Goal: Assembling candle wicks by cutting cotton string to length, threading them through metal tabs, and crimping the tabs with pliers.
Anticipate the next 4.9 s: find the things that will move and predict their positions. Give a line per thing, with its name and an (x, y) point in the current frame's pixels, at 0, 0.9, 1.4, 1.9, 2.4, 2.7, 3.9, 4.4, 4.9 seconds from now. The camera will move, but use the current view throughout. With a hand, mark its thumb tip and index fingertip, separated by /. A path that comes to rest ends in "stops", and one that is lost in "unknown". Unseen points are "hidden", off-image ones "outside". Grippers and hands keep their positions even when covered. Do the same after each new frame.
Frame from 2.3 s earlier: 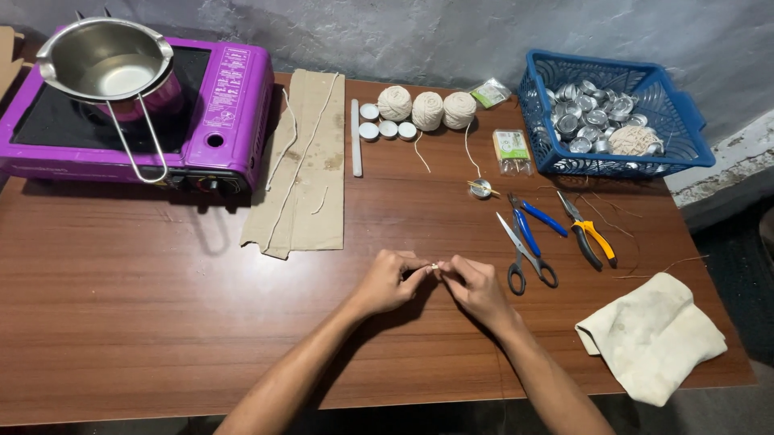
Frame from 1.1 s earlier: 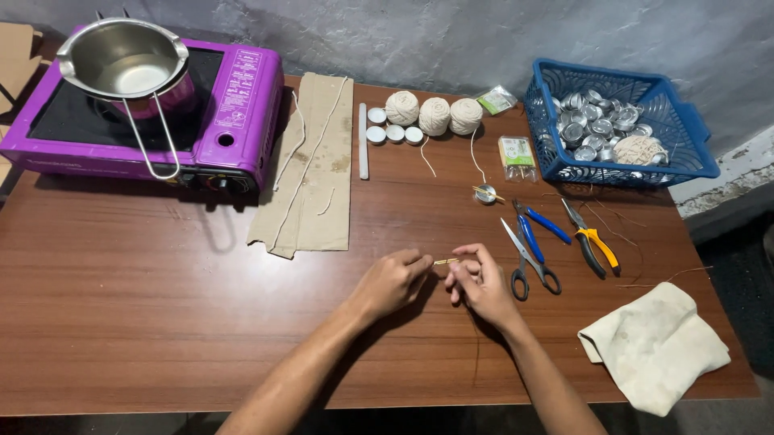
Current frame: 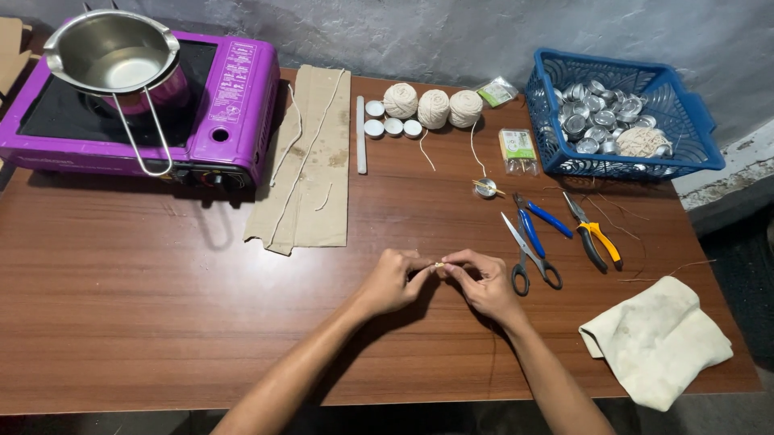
right hand: (442, 264)/(436, 261) (444, 270)/(439, 264) (443, 273)/(439, 271) (450, 272)/(446, 280) (443, 268)/(445, 270) (443, 272)/(440, 263) (447, 272)/(443, 268) (449, 272)/(445, 261) (450, 267)/(443, 271)

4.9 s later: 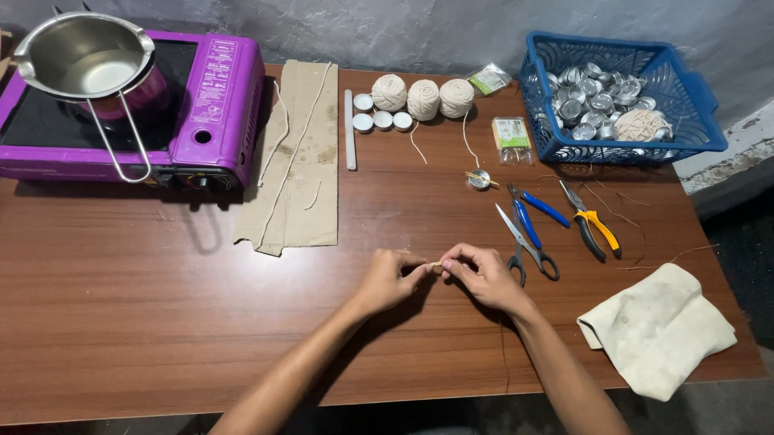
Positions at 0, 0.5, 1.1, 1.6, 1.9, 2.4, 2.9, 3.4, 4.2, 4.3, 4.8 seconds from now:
yellow and black needle-nose pliers: (588, 220) (588, 220) (588, 220) (588, 220) (589, 219) (615, 214) (477, 336) (463, 323) (454, 316) stops
long thin copper wire: (503, 346) (503, 345) (553, 286) (555, 307) (552, 301) (541, 298) (486, 263) (485, 253) (479, 255) stops
right hand: (443, 262)/(437, 267) (442, 268)/(437, 273) (550, 228)/(558, 223) (576, 243)/(589, 243) (581, 238)/(597, 229) (617, 234)/(612, 240) (494, 339)/(453, 354) (481, 326)/(446, 351) (470, 321)/(448, 349) (470, 322)/(448, 350) (469, 327)/(464, 312)

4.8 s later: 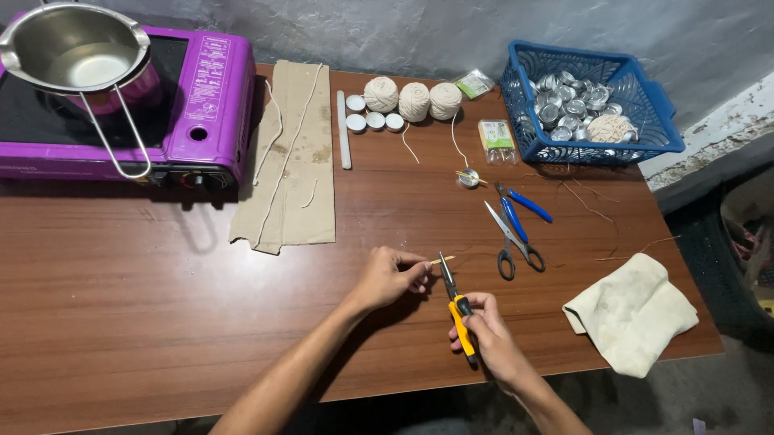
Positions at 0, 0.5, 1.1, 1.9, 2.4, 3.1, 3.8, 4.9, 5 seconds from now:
yellow and black needle-nose pliers: (460, 307) (462, 307) (459, 312) (461, 310) (461, 311) (459, 312) (457, 311) (509, 289) (494, 275)
left hand: (430, 266)/(437, 270) (432, 267)/(439, 271) (432, 268)/(440, 272) (431, 268)/(438, 271) (431, 269)/(438, 275) (428, 271)/(435, 277) (425, 270)/(432, 275) (418, 274)/(423, 278) (419, 274)/(424, 281)
right hand: (466, 317)/(460, 303) (455, 325)/(443, 320) (459, 335)/(435, 324) (458, 329)/(439, 324) (459, 339)/(456, 330) (457, 340)/(454, 331) (457, 331)/(437, 330) (487, 305)/(487, 291) (475, 291)/(477, 277)

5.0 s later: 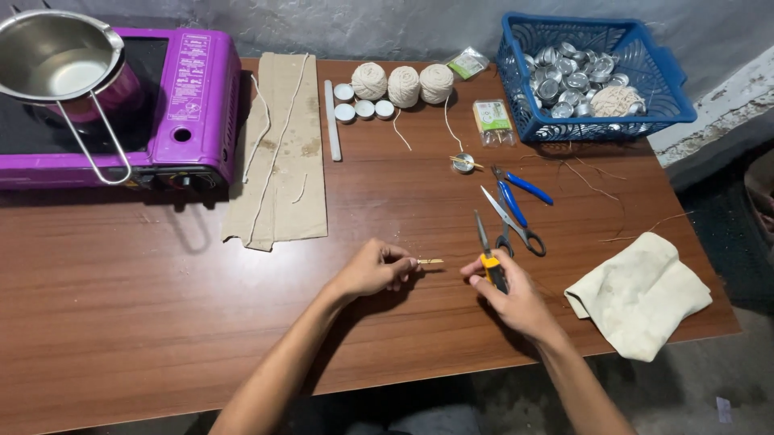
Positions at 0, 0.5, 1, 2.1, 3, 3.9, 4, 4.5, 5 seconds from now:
small wooden sticks clamping a wick: (428, 261) (437, 271) (449, 276) (436, 247) (432, 257) stops
yellow and black needle-nose pliers: (490, 261) (472, 235) (465, 249) (531, 287) (572, 212) (561, 222) stops
blue-handled wire cutters: (513, 187) (513, 187) (513, 187) (513, 187) (513, 187) (550, 190) (551, 183) (557, 180) (545, 220)
long thin copper wire: hidden (442, 250) hidden (446, 224) (461, 218) (473, 234) (473, 231) (468, 226) (465, 228)
left hand: (413, 264)/(419, 270) (422, 272)/(430, 281) (433, 279)/(439, 285) (423, 253)/(427, 256) (417, 263)/(424, 262) (418, 260)/(426, 259) stops
right hand: (471, 279)/(473, 264) (458, 254)/(458, 241) (450, 276)/(448, 253) (511, 297)/(501, 273) (538, 211)/(555, 190) (554, 204)/(566, 203) (550, 199)/(561, 192) (550, 198)/(568, 193) (540, 229)/(526, 233)

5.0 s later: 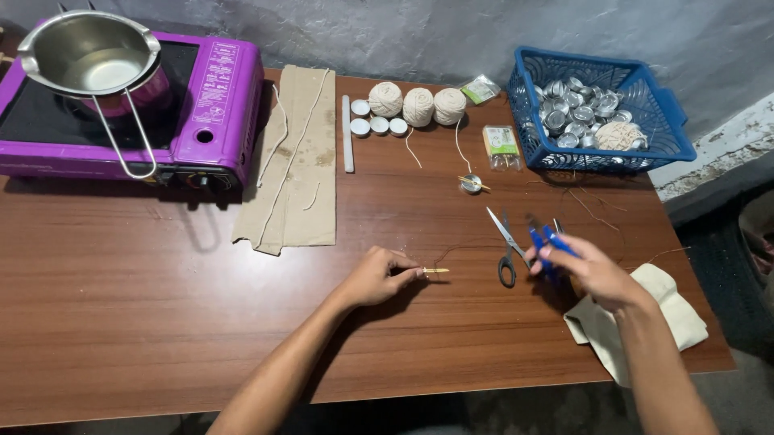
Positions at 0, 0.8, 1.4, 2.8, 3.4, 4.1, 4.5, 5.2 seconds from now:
blue-handled wire cutters: (548, 245) (478, 274) (475, 271) (472, 266) (508, 249) (559, 214) stops
long thin copper wire: (469, 248) (462, 252) (463, 251) (458, 251) hidden hidden (495, 205) (573, 196)
right hand: (542, 254)/(528, 257) (483, 284)/(479, 297) (485, 285)/(475, 297) (467, 284)/(481, 291) (518, 263)/(516, 273) (540, 216)/(550, 206) (481, 212)/(485, 206) (559, 200)/(563, 201)

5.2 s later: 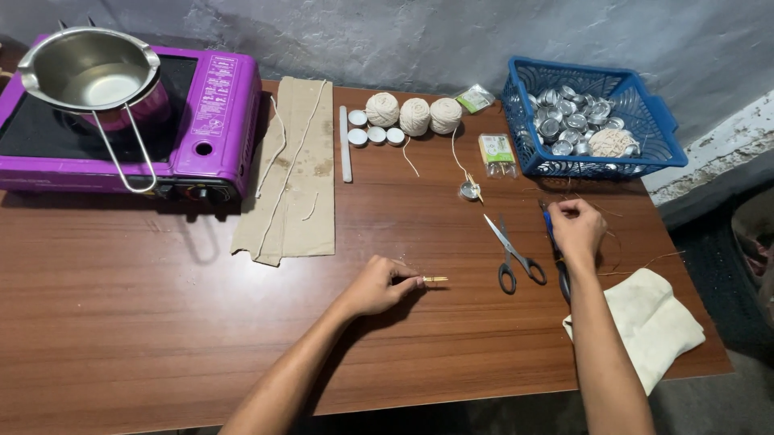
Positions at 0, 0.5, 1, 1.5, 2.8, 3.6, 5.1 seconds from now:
long thin copper wire: (568, 203) (513, 197) (523, 175) hidden (516, 214) stops
right hand: (555, 207)/(559, 208) (505, 205)/(512, 202) (521, 193)/(523, 178) (483, 202)/(489, 200) (432, 275)/(432, 266) (427, 277)/(426, 273) (432, 273)/(427, 275)

